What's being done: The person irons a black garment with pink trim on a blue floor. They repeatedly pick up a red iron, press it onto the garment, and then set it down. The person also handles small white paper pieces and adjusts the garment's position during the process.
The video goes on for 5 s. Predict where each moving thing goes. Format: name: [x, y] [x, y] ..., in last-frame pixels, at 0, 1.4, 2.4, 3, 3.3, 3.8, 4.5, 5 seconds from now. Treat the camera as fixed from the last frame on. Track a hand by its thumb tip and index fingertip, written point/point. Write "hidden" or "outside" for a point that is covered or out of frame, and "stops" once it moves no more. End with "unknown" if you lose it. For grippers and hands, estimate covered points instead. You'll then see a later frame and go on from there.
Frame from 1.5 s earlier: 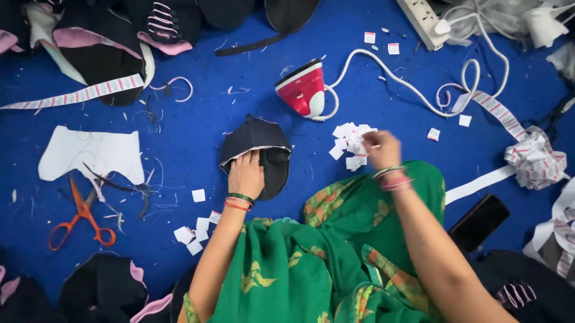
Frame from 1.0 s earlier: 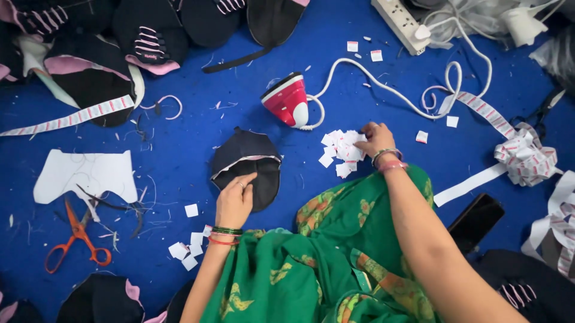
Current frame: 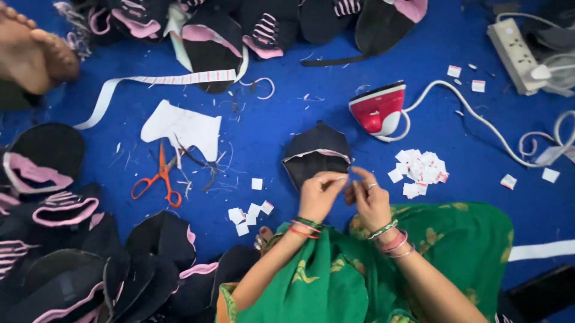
red and white iron: [378, 110] [378, 110] [378, 110] [378, 110] [378, 110] [380, 103] [344, 151] [345, 158]
black shoe upper with pink lining: [316, 158] [312, 159] [310, 155] [308, 151] [305, 151] [309, 149] [308, 146] [306, 143]
small white paper label: [349, 177] [313, 148] hidden hidden hidden hidden hidden hidden
left hand: [343, 183]/[346, 178] [306, 146]/[306, 146] [296, 162]/[300, 144] [294, 157]/[297, 141] [295, 156]/[298, 141] [297, 154]/[301, 138] [296, 153]/[297, 137] [288, 152]/[289, 141]
right hand: [356, 184]/[355, 170] [318, 178]/[310, 153] [315, 171]/[309, 142] [316, 165]/[307, 136] [316, 162]/[316, 142] [370, 128]/[384, 119] [309, 148]/[319, 129] [319, 145]/[331, 126]

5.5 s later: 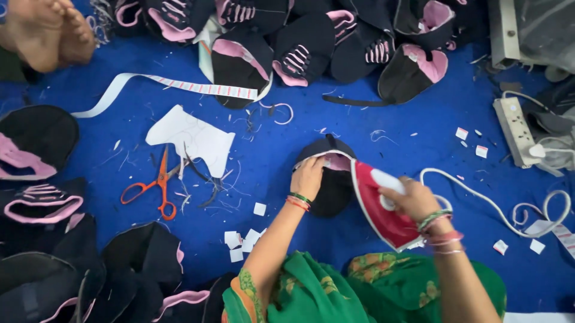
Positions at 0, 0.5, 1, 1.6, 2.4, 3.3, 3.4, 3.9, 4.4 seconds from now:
red and white iron: [386, 205] [398, 154] [400, 163] stops
left hand: [321, 165]/[324, 157] [319, 164]/[319, 163] [318, 162]/[318, 161] [316, 172]/[319, 166] [318, 170]/[321, 163] [311, 183]/[319, 166] [312, 183]/[319, 166] [315, 166]/[314, 158] [322, 164]/[320, 160]
right hand: [381, 190]/[394, 191] [396, 170]/[405, 157] [329, 196]/[332, 175] [332, 189]/[328, 166] [332, 188]/[327, 165] [324, 167]/[323, 165] [324, 166]/[325, 165] [328, 165]/[329, 160] [326, 191]/[330, 171]

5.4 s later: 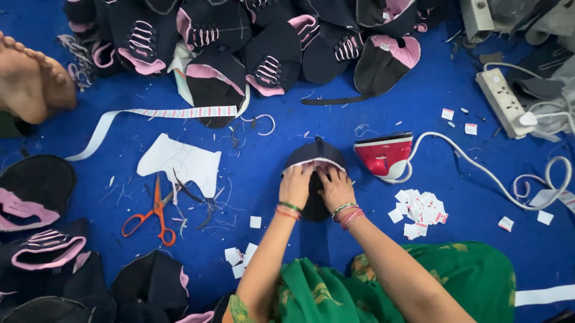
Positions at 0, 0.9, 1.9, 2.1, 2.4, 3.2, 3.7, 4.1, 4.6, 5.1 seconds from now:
red and white iron: [384, 156] [384, 156] [344, 187] [348, 193] [343, 197] [352, 199] [351, 195] [339, 194] stops
left hand: [307, 176]/[312, 166] [310, 180]/[312, 169] [309, 179]/[311, 166] [307, 180]/[308, 166] [302, 195]/[298, 180] [298, 193]/[297, 169] [299, 195]/[298, 169] [298, 196]/[299, 172] [298, 195]/[296, 172] [297, 195]/[304, 173]
right hand: [320, 194]/[318, 168] [374, 193]/[392, 187] [328, 176]/[333, 164] [331, 180]/[341, 164] [327, 181]/[335, 163] [334, 189]/[340, 172] [328, 191]/[329, 181] [323, 191]/[325, 169] [323, 190]/[331, 174] [319, 182]/[325, 165]

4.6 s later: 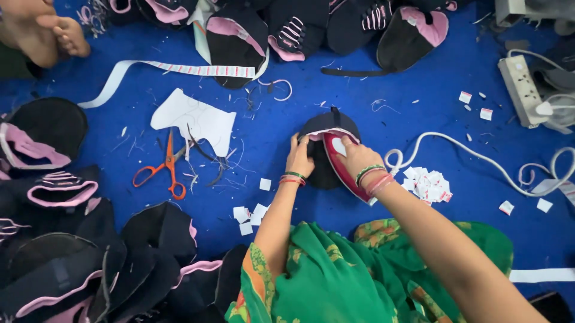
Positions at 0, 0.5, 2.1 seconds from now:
red and white iron: [349, 165] [351, 161] [385, 195]
black shoe upper with pink lining: [328, 149] [330, 148] [319, 173]
left hand: [307, 159]/[308, 135] [307, 158]/[316, 137] [298, 152]/[308, 140]
right hand: [336, 154]/[345, 139] [333, 145]/[341, 129] [375, 180]/[385, 161]

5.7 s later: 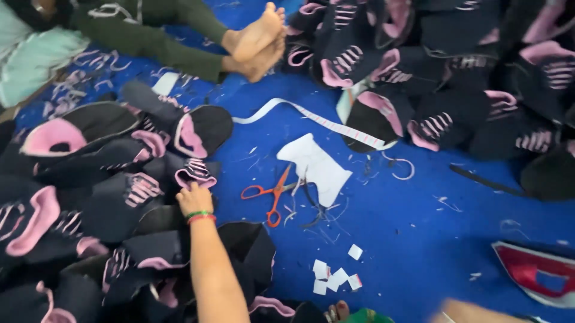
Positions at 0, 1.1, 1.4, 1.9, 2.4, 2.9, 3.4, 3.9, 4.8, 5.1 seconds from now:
black shoe upper with pink lining and laces: [192, 175] [446, 295] [446, 295] [451, 297] [444, 297] [450, 292] [449, 291] [447, 290] [440, 290] [443, 293]
small white square paper label: [355, 252] [355, 252] [355, 252] [355, 252] [355, 252] [355, 252] [355, 252] [355, 252] [345, 266] [374, 278]
left hand: [212, 198]/[208, 195] [421, 307]/[414, 283] [417, 308]/[423, 274] [415, 306]/[421, 265] [414, 281]/[422, 269] [419, 283]/[428, 268] [415, 286]/[428, 274] [407, 317]/[419, 311] [344, 268]/[343, 257] [370, 273]/[372, 270]
right hand: [429, 320]/[424, 322] [442, 309]/[436, 300] [457, 316]/[476, 308] [437, 303]/[452, 269] [419, 311]/[438, 282] outside [430, 316]/[436, 302] outside/[442, 276] stops

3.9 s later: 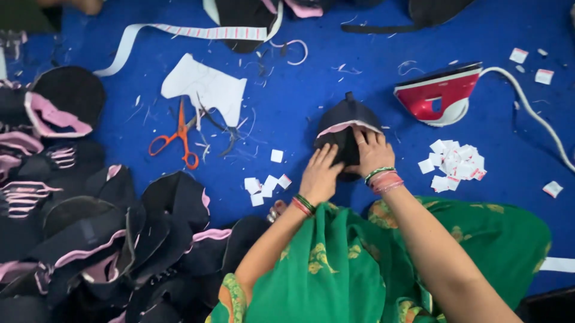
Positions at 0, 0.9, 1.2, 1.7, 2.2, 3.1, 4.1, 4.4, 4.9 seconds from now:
red and white iron: [438, 95] [438, 95] [438, 95] [438, 95] [438, 95] [438, 95] [436, 134] [395, 166] [386, 150]
small white square paper label: [277, 156] [273, 157] [296, 155] [352, 128] [352, 127] hidden [355, 123] [355, 123] hidden
left hand: [331, 174]/[340, 164] [271, 159]/[268, 150] [290, 153]/[293, 149] [348, 123]/[350, 114] [347, 120]/[350, 121] [343, 142]/[348, 124] stops
right hand: [346, 174]/[355, 124] [345, 174]/[352, 125] [346, 174]/[356, 126] [348, 174]/[359, 129] [348, 174]/[361, 128] [348, 167]/[357, 125] [429, 129]/[462, 110] [373, 154]/[391, 134] [368, 136]/[383, 121]

